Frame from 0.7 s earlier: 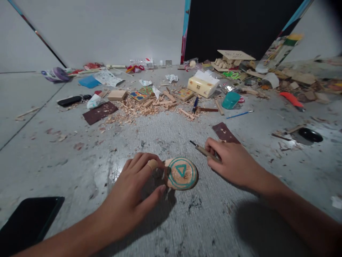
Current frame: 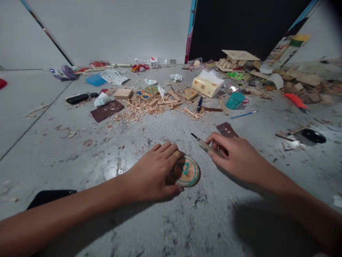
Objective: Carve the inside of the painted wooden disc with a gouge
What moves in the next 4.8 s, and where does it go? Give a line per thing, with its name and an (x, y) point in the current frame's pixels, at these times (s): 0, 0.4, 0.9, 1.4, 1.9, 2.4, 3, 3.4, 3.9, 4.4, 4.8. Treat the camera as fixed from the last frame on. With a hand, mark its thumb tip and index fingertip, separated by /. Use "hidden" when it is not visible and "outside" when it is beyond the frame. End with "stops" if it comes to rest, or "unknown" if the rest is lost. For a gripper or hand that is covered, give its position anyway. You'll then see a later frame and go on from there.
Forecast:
painted wooden disc: (185, 171) (181, 169) (177, 170) (177, 171) (176, 171) (176, 170) (176, 173) (177, 177) (174, 180) stops
wooden-handled gouge: (209, 148) (205, 145) (204, 161) (202, 163) (202, 163) (207, 171) (208, 164) (205, 177) (190, 180) (184, 181) (184, 182)
left hand: (181, 189)/(184, 162) (182, 190)/(182, 158) (177, 191)/(180, 159) (176, 191)/(181, 160) (178, 189)/(182, 163) (176, 186)/(180, 158) (172, 197)/(189, 152) (170, 197)/(190, 161) (168, 205)/(188, 165) (169, 200)/(188, 169) (169, 200)/(186, 170)
right hand: (211, 152)/(207, 149) (208, 149)/(206, 146) (205, 160)/(207, 163) (203, 160)/(210, 168) (204, 162)/(210, 169) (200, 169)/(204, 175) (207, 164)/(206, 167) (203, 180)/(205, 180) (189, 181)/(193, 179) (182, 179)/(190, 179) (184, 181)/(194, 181)

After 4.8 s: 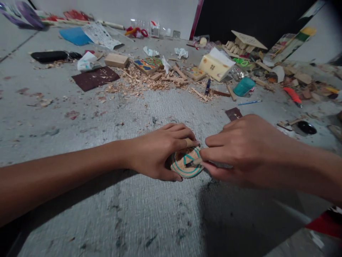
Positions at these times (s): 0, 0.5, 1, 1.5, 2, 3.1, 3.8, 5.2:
wooden-handled gouge: (204, 162) (205, 162) (208, 170) (202, 163) (204, 173) (204, 169) (203, 171) (219, 132)
left hand: (182, 181)/(200, 151) (185, 179)/(196, 155) (183, 177)/(198, 152) (184, 182)/(195, 155) (183, 177)/(195, 154) (190, 185)/(191, 153) (192, 190)/(188, 152) (187, 151)/(185, 157)
right hand: (203, 161)/(213, 162) (202, 162)/(217, 168) (209, 167)/(208, 173) (205, 161)/(222, 168) (207, 177)/(204, 179) (204, 170)/(203, 176) (200, 170)/(203, 179) (217, 130)/(214, 137)

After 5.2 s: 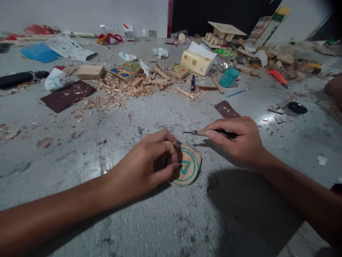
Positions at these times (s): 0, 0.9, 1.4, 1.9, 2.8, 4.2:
wooden-handled gouge: (208, 133) (204, 137) (201, 138) (198, 138) (202, 133) (197, 147)
left hand: (178, 160)/(176, 166) (170, 135)/(167, 141) (175, 144)/(162, 149) (173, 145)/(163, 144) (167, 132)/(167, 134) (181, 167)/(158, 170)
right hand: (205, 131)/(204, 138) (200, 136)/(198, 141) (197, 138)/(194, 140) (197, 139)/(190, 136) (200, 134)/(195, 134) (193, 151)/(188, 148)

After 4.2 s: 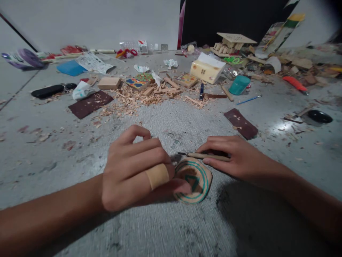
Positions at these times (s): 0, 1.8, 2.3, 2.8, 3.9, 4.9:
left hand: (190, 176)/(168, 178) (172, 189)/(170, 196) unknown
right hand: (202, 160)/(196, 157) (202, 160)/(197, 157) (202, 189)/(204, 195) (203, 192)/(207, 203) (201, 189)/(204, 197) (200, 191)/(199, 199)

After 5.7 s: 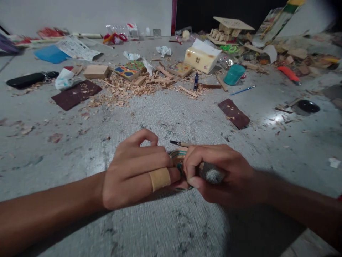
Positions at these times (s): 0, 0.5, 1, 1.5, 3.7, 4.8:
wooden-handled gouge: (189, 145) (189, 145) (189, 145) (189, 145) (189, 145) (198, 146)
left hand: (184, 177)/(176, 179) (186, 177)/(177, 179) (190, 186)/(177, 181) (191, 189)/(175, 187) unknown
right hand: (191, 183)/(195, 185) (192, 179)/(191, 182) (195, 182)/(194, 191) (187, 189)/(190, 194) (194, 170)/(194, 177) (199, 148)/(193, 146)

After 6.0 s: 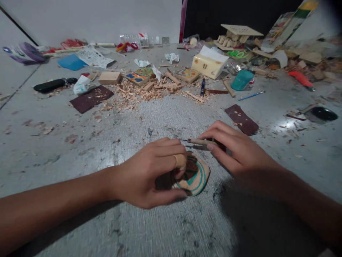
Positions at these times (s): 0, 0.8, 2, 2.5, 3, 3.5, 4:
painted wooden disc: (192, 174) (182, 174) (182, 171) (181, 171) stops
wooden-handled gouge: (206, 143) (222, 143) hidden (211, 177) (215, 173) (212, 175) (209, 178)
left hand: (187, 193)/(184, 182) (179, 197)/(200, 158) (183, 193)/(186, 160) (182, 191)/(185, 160) (180, 192)/(183, 158) stops
right hand: (209, 145)/(199, 144) (223, 141)/(218, 144) unknown

